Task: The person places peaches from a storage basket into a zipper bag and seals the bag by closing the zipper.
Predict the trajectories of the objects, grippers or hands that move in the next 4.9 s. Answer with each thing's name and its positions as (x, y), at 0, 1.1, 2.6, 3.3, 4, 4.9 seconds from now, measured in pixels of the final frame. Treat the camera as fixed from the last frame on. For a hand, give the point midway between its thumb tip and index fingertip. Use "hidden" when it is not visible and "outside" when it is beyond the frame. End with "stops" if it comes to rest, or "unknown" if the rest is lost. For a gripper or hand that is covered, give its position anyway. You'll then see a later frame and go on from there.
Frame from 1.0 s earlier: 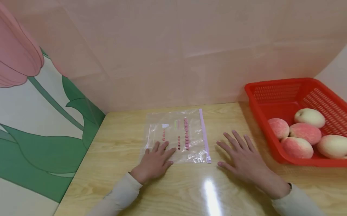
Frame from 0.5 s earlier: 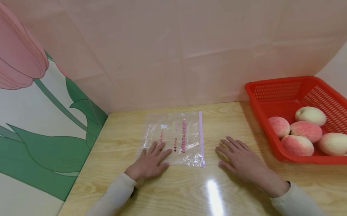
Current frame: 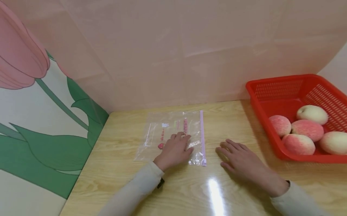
left hand: (198, 142) (207, 138) (202, 134) (203, 134) (197, 127) (195, 130)
right hand: (225, 157) (227, 157) (225, 157) (206, 155) stops

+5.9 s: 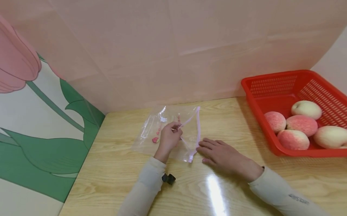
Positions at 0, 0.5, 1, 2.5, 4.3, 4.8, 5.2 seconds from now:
right hand: (206, 154) (206, 155) (207, 154) (280, 111) unknown

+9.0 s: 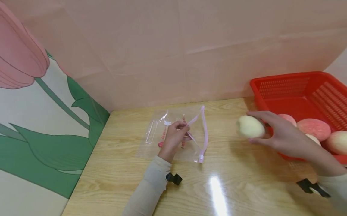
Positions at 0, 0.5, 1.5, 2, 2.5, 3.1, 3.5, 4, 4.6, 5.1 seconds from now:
pale yellow peach with pink side: (251, 127) (242, 132) (231, 133) (217, 132) (207, 132) (207, 134) (202, 132) (197, 134) (190, 137) (190, 137)
right hand: (254, 129) (246, 133) (233, 135) (220, 133) (212, 134) (212, 134) (208, 132) (207, 130) (210, 134) (226, 131)

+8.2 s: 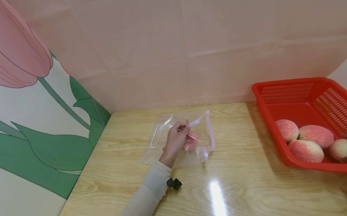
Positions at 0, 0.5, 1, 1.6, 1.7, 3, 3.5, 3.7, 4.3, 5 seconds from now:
cream peach with speckled pink blush: hidden hidden (318, 128) (304, 128) (304, 128) (304, 128) (305, 127) (305, 127) (303, 125) (304, 122)

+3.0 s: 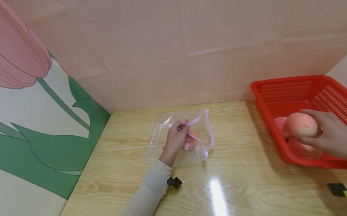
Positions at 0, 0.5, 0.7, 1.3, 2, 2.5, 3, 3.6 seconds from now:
cream peach with speckled pink blush: (303, 126) (304, 125) (304, 125) (302, 123) (303, 120) (302, 118) (286, 117) hidden
right hand: (305, 126) (310, 125) (311, 125) (312, 121) (311, 116) (309, 113) (293, 115) unknown

